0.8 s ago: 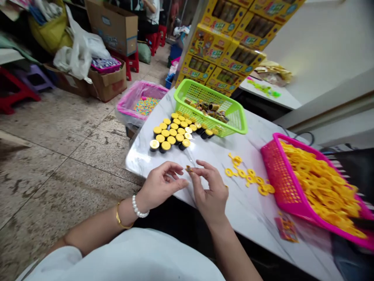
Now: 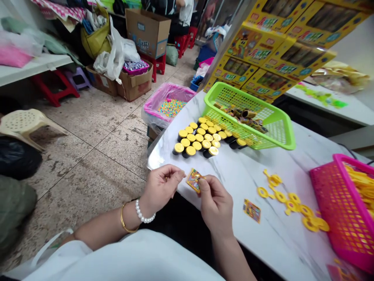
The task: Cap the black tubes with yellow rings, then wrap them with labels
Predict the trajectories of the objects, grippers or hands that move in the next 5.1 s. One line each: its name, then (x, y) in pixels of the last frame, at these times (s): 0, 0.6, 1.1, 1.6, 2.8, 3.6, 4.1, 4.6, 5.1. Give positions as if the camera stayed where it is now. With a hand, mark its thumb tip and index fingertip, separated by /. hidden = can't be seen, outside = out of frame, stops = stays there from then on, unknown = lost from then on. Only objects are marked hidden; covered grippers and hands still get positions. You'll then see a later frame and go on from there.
black tube with yellow cap: (189, 152) (189, 152) (189, 152) (194, 161) (204, 158) (190, 162) (188, 165) (184, 171) (187, 175)
yellow printed label sleeve: (195, 180) (188, 181) (173, 170) (178, 162) (192, 159) (178, 158) (187, 163) (183, 171) (185, 173)
left hand: (186, 171)/(184, 179) (184, 178)/(180, 181) (175, 169)/(173, 172) (177, 161)/(173, 162) (191, 154)/(184, 162) (190, 160)/(184, 156) (191, 162)/(187, 160) (185, 157)/(183, 166) (186, 160)/(187, 171)
right hand: (200, 178)/(198, 190) (193, 182)/(192, 189) (186, 154)/(194, 154) (199, 162)/(197, 151) (208, 156)/(211, 154) (194, 170)/(195, 159) (196, 170)/(193, 162) (190, 179)/(186, 161) (193, 180)/(192, 170)

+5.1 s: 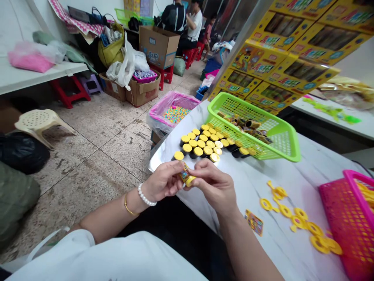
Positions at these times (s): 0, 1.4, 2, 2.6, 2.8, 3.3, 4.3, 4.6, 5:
black tube with yellow cap: (178, 157) (177, 159) (208, 172) (208, 172) (208, 172) (208, 172) (208, 172) (211, 172) (233, 172)
yellow printed label sleeve: (254, 222) (254, 222) (272, 215) (223, 201) (222, 199) (216, 197) (194, 186) (193, 183) (199, 171)
left hand: (186, 163)/(187, 174) (182, 165)/(180, 158) (222, 193)/(215, 178) (217, 184)/(209, 186) (219, 195)/(210, 199) (212, 189)/(205, 194) (193, 183)/(187, 184) (195, 180)/(187, 182) (205, 169)/(193, 173)
right hand: (192, 182)/(191, 173) (264, 185)/(258, 182) (275, 221)/(271, 220) (231, 194)/(226, 202) (229, 193)/(222, 201) (223, 193)/(217, 198) (208, 176)/(216, 182) (206, 174)/(211, 167) (246, 173)/(235, 167)

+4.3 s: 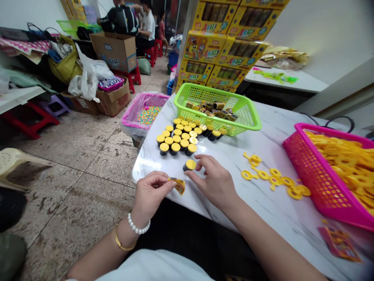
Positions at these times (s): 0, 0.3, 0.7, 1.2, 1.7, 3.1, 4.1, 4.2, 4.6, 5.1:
black tube with yellow cap: (189, 165) (192, 165) (207, 161) (209, 158) (208, 161) (203, 166) (190, 169) (190, 170) (192, 172) (200, 156)
yellow printed label sleeve: (178, 185) (178, 182) (181, 169) (190, 165) (189, 162) (194, 164) (186, 166) (185, 167) (189, 169) (199, 154)
left hand: (176, 183)/(171, 185) (177, 180)/(170, 183) (182, 166)/(173, 173) (189, 165)/(181, 169) (186, 160)/(180, 163) (189, 162)/(181, 163) (196, 165)/(192, 162) (194, 163)/(192, 163) (194, 164)/(190, 171) (195, 170)/(192, 162)
right hand: (189, 170)/(197, 173) (188, 169)/(190, 160) (216, 158)/(208, 155) (215, 156)/(206, 154) (212, 161)/(209, 157) (200, 170)/(204, 162) (197, 172)/(194, 162) (196, 174)/(192, 162) (197, 176)/(197, 171) (202, 160)/(201, 157)

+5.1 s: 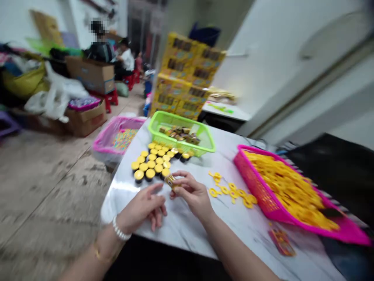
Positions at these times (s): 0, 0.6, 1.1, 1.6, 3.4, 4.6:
stack of printed label sleeves: (282, 241) (289, 246) (294, 248) (300, 267) hidden (249, 236)
left hand: (168, 197)/(166, 187) (170, 204)/(168, 197) (175, 212)/(171, 200) (177, 217)/(171, 198) unknown
right hand: (173, 186)/(172, 182) (269, 207)/(259, 205) (272, 232)/(279, 236) (241, 224)/(247, 220) unknown

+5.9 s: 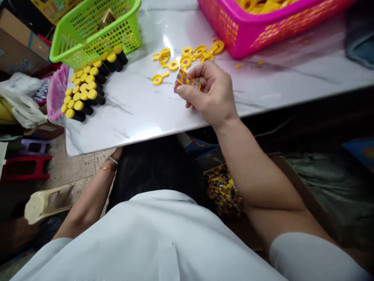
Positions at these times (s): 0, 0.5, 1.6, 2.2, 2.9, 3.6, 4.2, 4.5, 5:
stack of printed label sleeves: (187, 81) (176, 97) (135, 107) (110, 92) (122, 100) (120, 101) (115, 104) (116, 110) (116, 109)
right hand: (172, 88)/(187, 86) (169, 109)/(179, 96) (136, 114)/(146, 102) (119, 102)/(133, 105) (125, 99)/(137, 98) (130, 103)/(141, 106) (124, 103)/(132, 99) (128, 106)/(135, 111) (121, 104)/(132, 101)

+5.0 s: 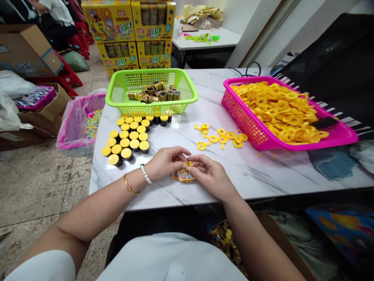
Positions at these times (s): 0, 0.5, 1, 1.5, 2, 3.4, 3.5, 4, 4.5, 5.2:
black tube with yellow cap: (144, 147) (144, 147) (144, 147) (144, 147) (144, 147) (144, 147) (144, 147) (152, 175) (154, 176) (153, 182)
stack of printed label sleeves: (184, 173) (189, 167) (194, 167) (218, 194) (198, 176) (178, 187) stops
yellow printed label sleeve: hidden hidden hidden hidden hidden (133, 195) (128, 192) (129, 184) (135, 182) (137, 182)
left hand: (189, 167)/(192, 158) (191, 170)/(185, 168) (192, 172)/(186, 166) (223, 202)/(206, 195) (169, 191)/(167, 188) (132, 194)/(135, 195) (128, 191)/(130, 194) (126, 182)/(125, 184) (133, 176)/(132, 180) (133, 179)/(131, 182)
right hand: (186, 168)/(188, 161) (193, 162)/(195, 164) (205, 161)/(201, 159) (212, 194)/(211, 191) (198, 175)/(196, 167) (138, 185)/(143, 195) (139, 164)/(146, 168) (152, 179)/(149, 166) (156, 179)/(152, 171) (153, 191)/(151, 176)

